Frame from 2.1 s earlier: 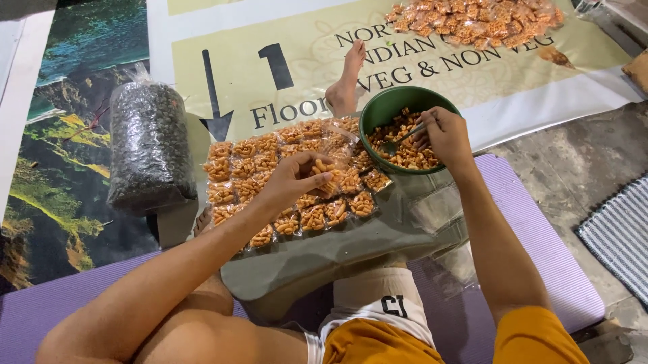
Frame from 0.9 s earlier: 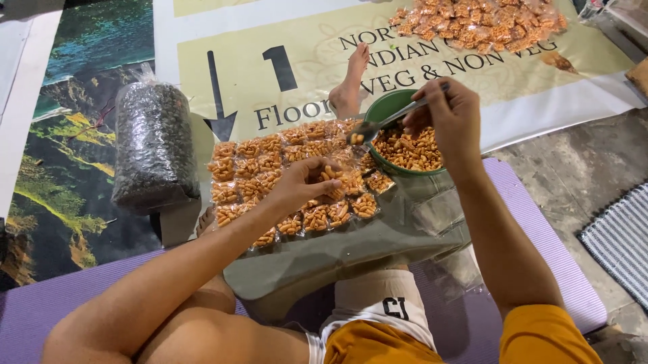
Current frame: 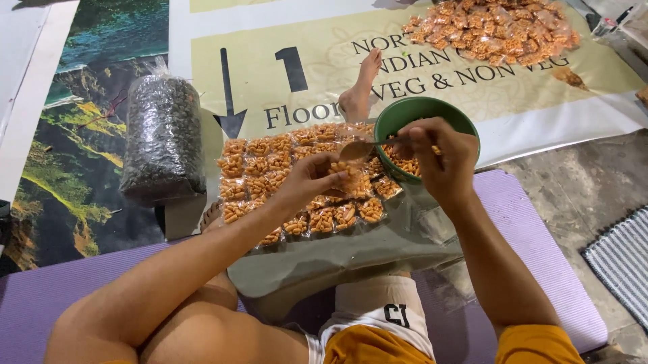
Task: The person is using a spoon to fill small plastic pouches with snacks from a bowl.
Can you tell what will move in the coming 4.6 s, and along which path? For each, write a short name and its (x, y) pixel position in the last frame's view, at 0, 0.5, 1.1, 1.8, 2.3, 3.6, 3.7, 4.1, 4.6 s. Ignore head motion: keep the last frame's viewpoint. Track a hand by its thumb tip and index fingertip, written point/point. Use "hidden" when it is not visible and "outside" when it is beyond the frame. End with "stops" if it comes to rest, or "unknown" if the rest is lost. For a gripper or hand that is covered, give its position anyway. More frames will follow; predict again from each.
metal spoon: (377, 144) (416, 162) (401, 173) (389, 164) stops
small clear snack pouch: (349, 173) (322, 159) (319, 158) (327, 164) (340, 171) (340, 165) (338, 165) (345, 161) (351, 165)
left hand: (346, 177)/(348, 163) (326, 149)/(331, 144) (320, 148)/(325, 142) (332, 155)/(338, 148) (351, 171)/(352, 159) (334, 152)/(338, 145) (331, 148)/(336, 142) (336, 155)/(339, 146) (337, 167)/(344, 159)
right hand: (415, 125)/(401, 132) (451, 145)/(450, 160) (417, 172)/(427, 180) (426, 174)/(424, 182) (353, 175)/(353, 166) (354, 155)/(347, 154) (350, 159)/(345, 152) (363, 156)/(359, 148) (364, 156)/(362, 150)

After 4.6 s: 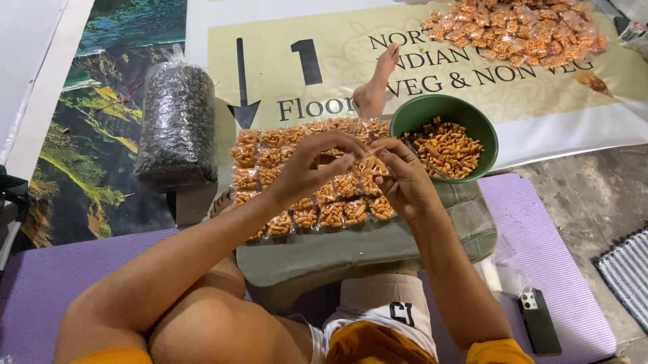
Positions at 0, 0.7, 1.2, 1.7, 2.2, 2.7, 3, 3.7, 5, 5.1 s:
small clear snack pouch: (369, 160) (362, 151) (353, 141) (349, 136) (373, 161) (378, 150) (386, 146) (384, 133) (378, 146) (378, 146)
left hand: (355, 161)/(363, 154) (352, 152)/(352, 141) (348, 138)/(346, 128) (346, 139)/(346, 125) (365, 165)/(364, 156) (373, 153)/(374, 147) (388, 157)/(387, 151) (386, 152)/(390, 139) (382, 197)/(390, 196) (378, 192)/(390, 189)
right hand: (381, 151)/(380, 146) (373, 155)/(370, 143) (366, 135)/(364, 130) (350, 137)/(352, 131) (379, 157)/(375, 155) (448, 154)/(445, 146) (456, 178)/(453, 172) (450, 180)/(450, 166) (465, 219)/(464, 216) (474, 212)/(470, 211)

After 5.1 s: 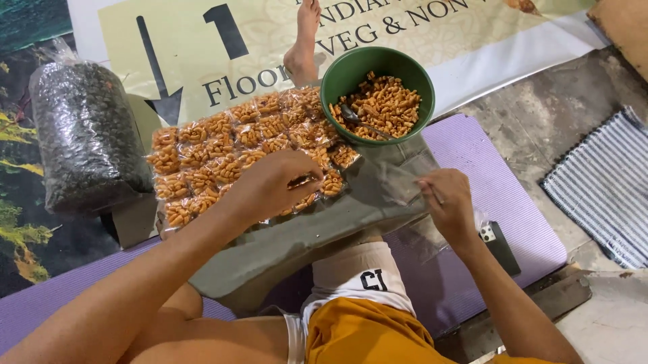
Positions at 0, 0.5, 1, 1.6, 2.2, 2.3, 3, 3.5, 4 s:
small clear snack pouch: (401, 183) (323, 180) (318, 161) (320, 165) (330, 160) (328, 151) (322, 143) stops
left hand: (312, 186)/(324, 179) (320, 171)/(327, 157) (315, 159)/(306, 121) (322, 162)/(318, 123) (317, 160)/(325, 138) (308, 144)/(324, 137) (299, 143)/(303, 141) (298, 142)/(299, 144) (296, 143)/(298, 148)
right hand: (420, 182)/(416, 181) (347, 180)/(330, 199) (329, 173)/(325, 184) (336, 158)/(331, 146) (355, 146)/(356, 149) (363, 133)/(366, 137) (361, 139)/(359, 135) (364, 130)/(342, 140) (354, 141)/(348, 146)

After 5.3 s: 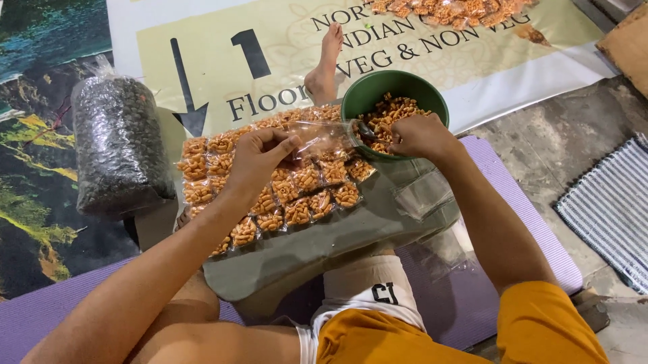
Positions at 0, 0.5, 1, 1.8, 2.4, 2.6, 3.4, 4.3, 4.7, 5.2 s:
metal spoon: (377, 138) (383, 134) (388, 110) (409, 131) (396, 130) (397, 128) (401, 131) (414, 125) (424, 103) (389, 115)
right hand: (394, 143)/(405, 149) (398, 139)/(405, 147) (387, 117)/(386, 113) (421, 101)/(420, 118) (419, 107)/(406, 120) (424, 103)/(411, 115) (422, 114)/(414, 122) (449, 105)/(432, 112) (472, 75)/(458, 87) (431, 79)/(412, 96)

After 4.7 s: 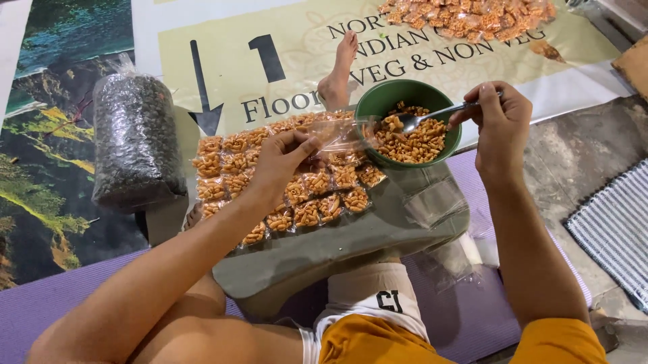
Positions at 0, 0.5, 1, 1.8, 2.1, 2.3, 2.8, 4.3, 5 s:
metal spoon: (437, 113) (403, 123) (364, 133) (371, 133) (368, 137) (367, 137) (438, 101) (424, 113) (394, 122)
small clear snack pouch: (342, 134) (344, 140) (338, 147) (338, 147) (343, 146) (344, 147) (337, 136) (335, 134) (340, 139)
left hand: (315, 142)/(318, 145) (318, 143)/(320, 148) (323, 153)/(327, 148) (322, 152)/(327, 148) (326, 154)/(329, 145) (328, 155)/(330, 146) (319, 151)/(321, 143) (315, 147)/(316, 137) (325, 155)/(327, 138)
right hand: (486, 87)/(472, 98) (445, 89)/(427, 106) (391, 106)/(380, 118) (417, 120)/(400, 123) (410, 124)/(392, 129) (405, 124)/(390, 129) (485, 83)/(474, 92) (464, 88)/(450, 100) (426, 92)/(417, 102)

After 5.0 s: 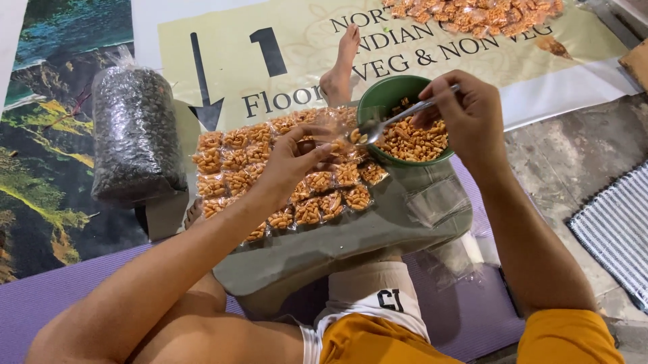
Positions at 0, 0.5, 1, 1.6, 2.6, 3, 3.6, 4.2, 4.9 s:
metal spoon: (400, 116) (364, 122) (382, 120) (378, 127) (401, 129) (402, 127) (422, 119) (457, 106) (407, 128)
small clear snack pouch: (344, 133) (344, 132) (346, 129) (344, 131) (333, 127) (334, 125) (336, 127) (341, 128) (343, 143)
left hand: (329, 149)/(330, 132) (333, 147)/(333, 132) (330, 142)/(330, 132) (333, 150)/(331, 130) (316, 141)/(314, 126) (314, 140)/(314, 127) (316, 139)/(316, 128) (319, 143)/(319, 132) (330, 152)/(332, 139)
right hand: (434, 86)/(425, 96) (390, 107)/(381, 111) (421, 118)/(408, 114) (418, 119)/(402, 119) (415, 114)/(412, 118) (418, 115)/(410, 121) (456, 99)/(442, 108) (510, 81)/(493, 94) (437, 99)/(425, 113)

